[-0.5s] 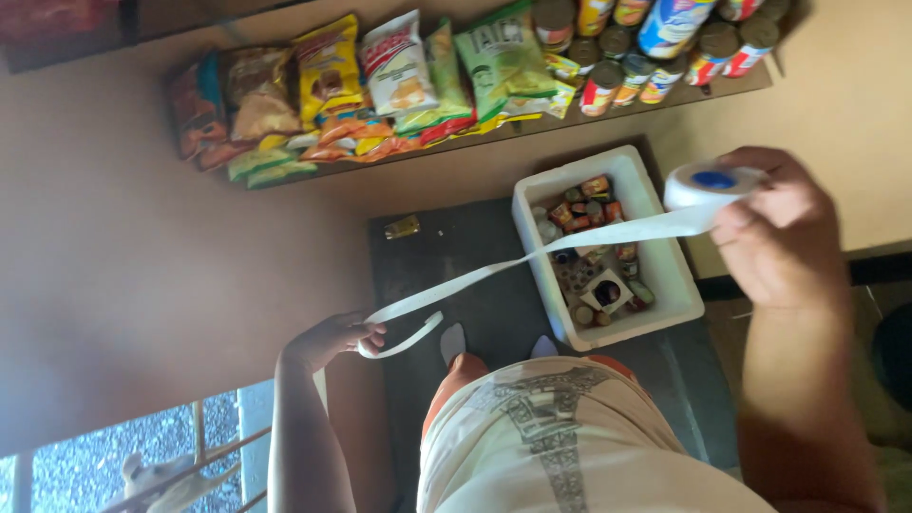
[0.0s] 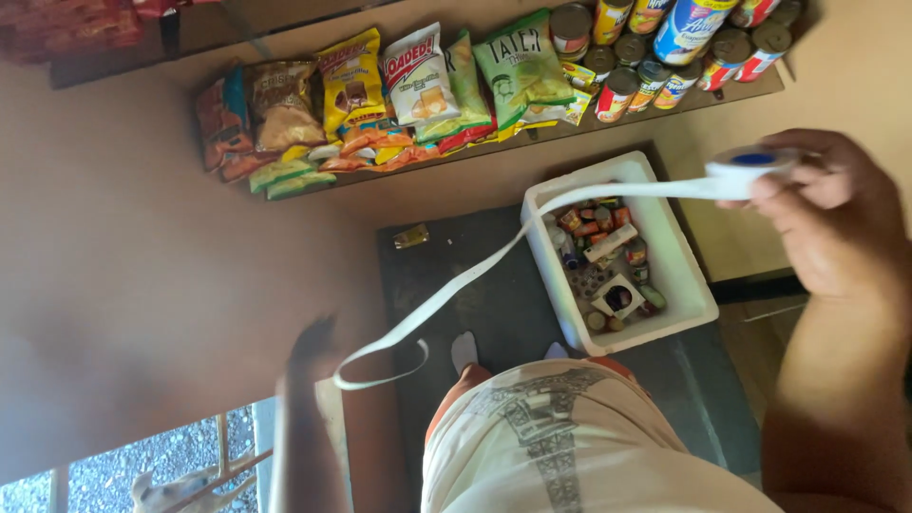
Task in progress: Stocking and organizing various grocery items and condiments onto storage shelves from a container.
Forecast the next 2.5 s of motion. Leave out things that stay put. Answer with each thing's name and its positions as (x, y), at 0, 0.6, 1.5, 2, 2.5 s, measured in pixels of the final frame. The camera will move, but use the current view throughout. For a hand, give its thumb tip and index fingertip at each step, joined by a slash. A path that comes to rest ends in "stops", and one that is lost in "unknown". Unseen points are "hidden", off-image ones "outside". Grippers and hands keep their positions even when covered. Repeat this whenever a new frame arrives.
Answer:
white label tape roll with blue core: (750, 170) (616, 248) (569, 265) (557, 279) (569, 282)
left hand: (347, 335)/(349, 313) (574, 284)/(567, 267) (528, 283)/(531, 277) (532, 294)/(544, 274) (549, 304)/(558, 281)
right hand: (762, 183)/(771, 150) (626, 263)/(614, 226) (578, 294)/(576, 249) (564, 303)/(558, 266) (589, 304)/(572, 249)

